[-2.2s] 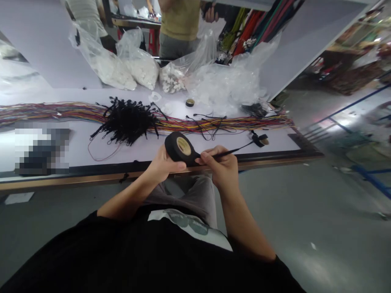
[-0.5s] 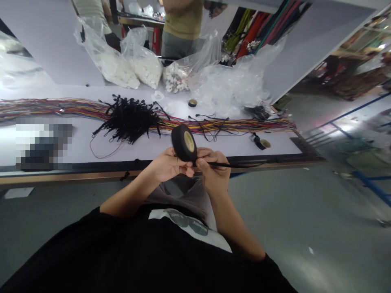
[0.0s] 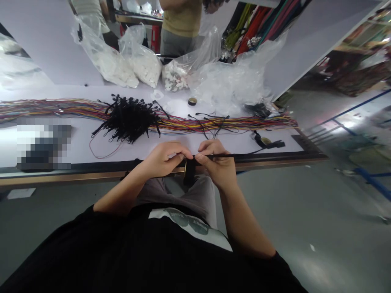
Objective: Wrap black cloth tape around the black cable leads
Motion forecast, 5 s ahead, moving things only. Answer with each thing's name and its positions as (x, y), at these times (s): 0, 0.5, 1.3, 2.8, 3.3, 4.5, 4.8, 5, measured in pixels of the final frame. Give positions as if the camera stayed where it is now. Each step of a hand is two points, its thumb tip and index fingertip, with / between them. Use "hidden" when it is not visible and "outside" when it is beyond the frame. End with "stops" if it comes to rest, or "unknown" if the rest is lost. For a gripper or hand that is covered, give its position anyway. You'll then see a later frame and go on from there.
large black cloth tape roll: (189, 171) (192, 146) (191, 152) (182, 145) (195, 141) (200, 140) stops
black cable lead with connectors: (220, 155) (220, 151) (192, 129) (171, 134) (176, 135) (126, 99) hidden hidden
black cable lead with connectors: (209, 138) (209, 138) (209, 138) (209, 138) hidden (229, 130) (225, 128) (191, 145)
left hand: (186, 155)/(191, 159) (190, 154)/(189, 156) (182, 150)/(179, 153) (174, 149)/(174, 153) (177, 157)/(175, 162) (135, 124)/(131, 116) (144, 123)/(143, 122) (186, 139)/(188, 132)
right hand: (195, 153)/(200, 159) (192, 149)/(199, 157) (186, 152)/(185, 146) (177, 143)/(172, 141) (187, 146)/(185, 135) (229, 134)/(234, 137) (222, 133)/(224, 143) (193, 156)/(195, 164)

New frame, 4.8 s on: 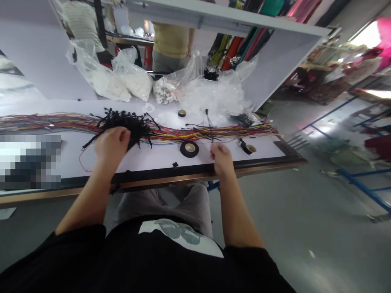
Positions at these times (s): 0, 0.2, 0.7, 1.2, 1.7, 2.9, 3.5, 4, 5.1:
large black cloth tape roll: (189, 149) (189, 149) (189, 149) (188, 148) (182, 166) (185, 172) (188, 151) (175, 182) (172, 155)
black cable lead with connectors: (211, 137) (179, 154) (185, 170) (165, 162) (166, 157) (179, 162) (176, 163) (184, 166) (181, 168)
left hand: (134, 135)/(134, 133) (175, 148)/(177, 142) (183, 174)/(186, 171) (169, 162)/(168, 164) (174, 156)/(176, 156) (178, 163)/(180, 164) (181, 164)/(177, 156) (182, 169)/(180, 170) (174, 153)/(181, 163)
right hand: (209, 142)/(212, 151) (181, 165)/(185, 173) (188, 162)/(189, 164) (191, 157)/(189, 149) (179, 167)/(178, 163) (181, 163)/(179, 169) (184, 163)/(177, 157) (189, 161)/(183, 162) (186, 162)/(189, 166)

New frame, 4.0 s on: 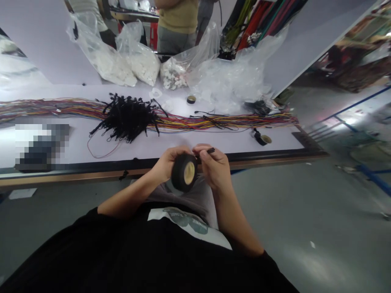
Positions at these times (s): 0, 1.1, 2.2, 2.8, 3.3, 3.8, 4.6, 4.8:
large black cloth tape roll: (185, 172) (182, 144) (181, 147) (187, 140) (188, 171) (190, 137) (190, 143) (190, 145)
black cable lead with connectors: (195, 156) (192, 158) (199, 158) (197, 153) (201, 153) (199, 152) (207, 153) (204, 152)
left hand: (192, 159)/(190, 160) (185, 142)/(191, 152) (191, 163)/(191, 152) (193, 155)/(191, 150) (196, 190)/(197, 155) (193, 154)/(188, 141) unknown
right hand: (200, 151)/(193, 151) (197, 152)/(199, 156) (199, 150)/(203, 155) (198, 152)/(201, 153) (201, 148)/(206, 152) (197, 150)/(199, 151) (199, 151)/(206, 156) (195, 152)/(198, 154)

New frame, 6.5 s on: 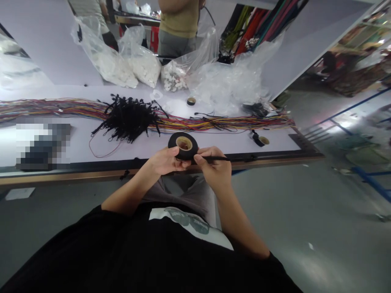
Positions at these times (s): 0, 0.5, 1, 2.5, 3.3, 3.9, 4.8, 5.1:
large black cloth tape roll: (183, 146) (197, 172) (190, 145) (194, 164) (195, 157) (194, 150) (205, 141) (205, 141)
black cable lead with connectors: (213, 159) (220, 153) (217, 156) (220, 155) (202, 128) (172, 137) (187, 139) (200, 143)
left hand: (183, 147)/(191, 151) (187, 192)/(194, 163) (189, 155)/(190, 161) (191, 167)/(190, 161) (187, 150)/(189, 155) (184, 160)/(181, 165) (187, 166)/(183, 171) (184, 156)/(180, 160)
right hand: (195, 154)/(198, 161) (200, 151)/(205, 157) (192, 153)/(195, 154) (196, 152)/(202, 160) (189, 154)/(188, 148) (188, 158)/(180, 149) (191, 153)/(187, 147) (187, 145)/(193, 152)

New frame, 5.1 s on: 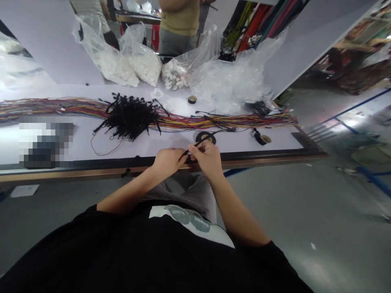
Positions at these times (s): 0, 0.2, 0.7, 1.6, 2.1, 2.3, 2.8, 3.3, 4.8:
large black cloth tape roll: (205, 140) (205, 140) (205, 140) (205, 140) (205, 140) (205, 140) (205, 140) (205, 140) (197, 160)
black cable lead with connectors: (200, 142) (198, 140) (144, 116) hidden hidden hidden hidden hidden hidden
black cable lead with connectors: hidden hidden (219, 120) (218, 122) (188, 143) (184, 155) (190, 157) (174, 149) (189, 154)
left hand: (185, 155)/(181, 159) (181, 155)/(175, 158) (137, 128)/(135, 128) (129, 123)/(125, 123) (186, 131)/(187, 125) (191, 138)/(191, 141) (190, 160)/(190, 164) (183, 147)/(181, 150) (188, 151)/(189, 153)
right hand: (188, 143)/(194, 150) (185, 140)/(191, 148) (216, 126)/(214, 126) (219, 127)/(219, 126) (189, 156)/(190, 159) (186, 165)/(186, 167) (197, 144)/(196, 146) (206, 149)/(203, 142) (195, 154)/(192, 160)

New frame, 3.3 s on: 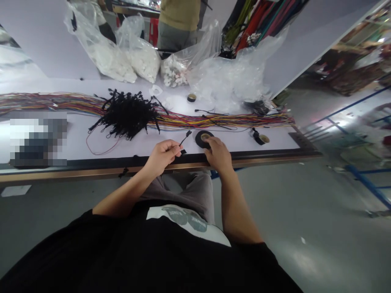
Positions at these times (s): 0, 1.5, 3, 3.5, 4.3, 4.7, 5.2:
large black cloth tape roll: (205, 139) (197, 160) (186, 159) (190, 146) (181, 151) (190, 143) (182, 146)
black cable lead with connectors: (174, 149) (189, 154) (196, 156) (192, 155) (199, 153) (197, 154) (195, 160)
left hand: (184, 146)/(181, 150) (188, 151)/(189, 153) (195, 160)/(190, 158) (188, 153)/(189, 157) (192, 165)/(192, 153) (194, 155)/(192, 158) (193, 150)/(190, 153)
right hand: (206, 149)/(202, 141) (196, 154)/(192, 160) (200, 155)/(195, 150) (195, 150)/(195, 153) (200, 147)/(202, 153) (198, 152)/(198, 154) (197, 152)/(197, 157)

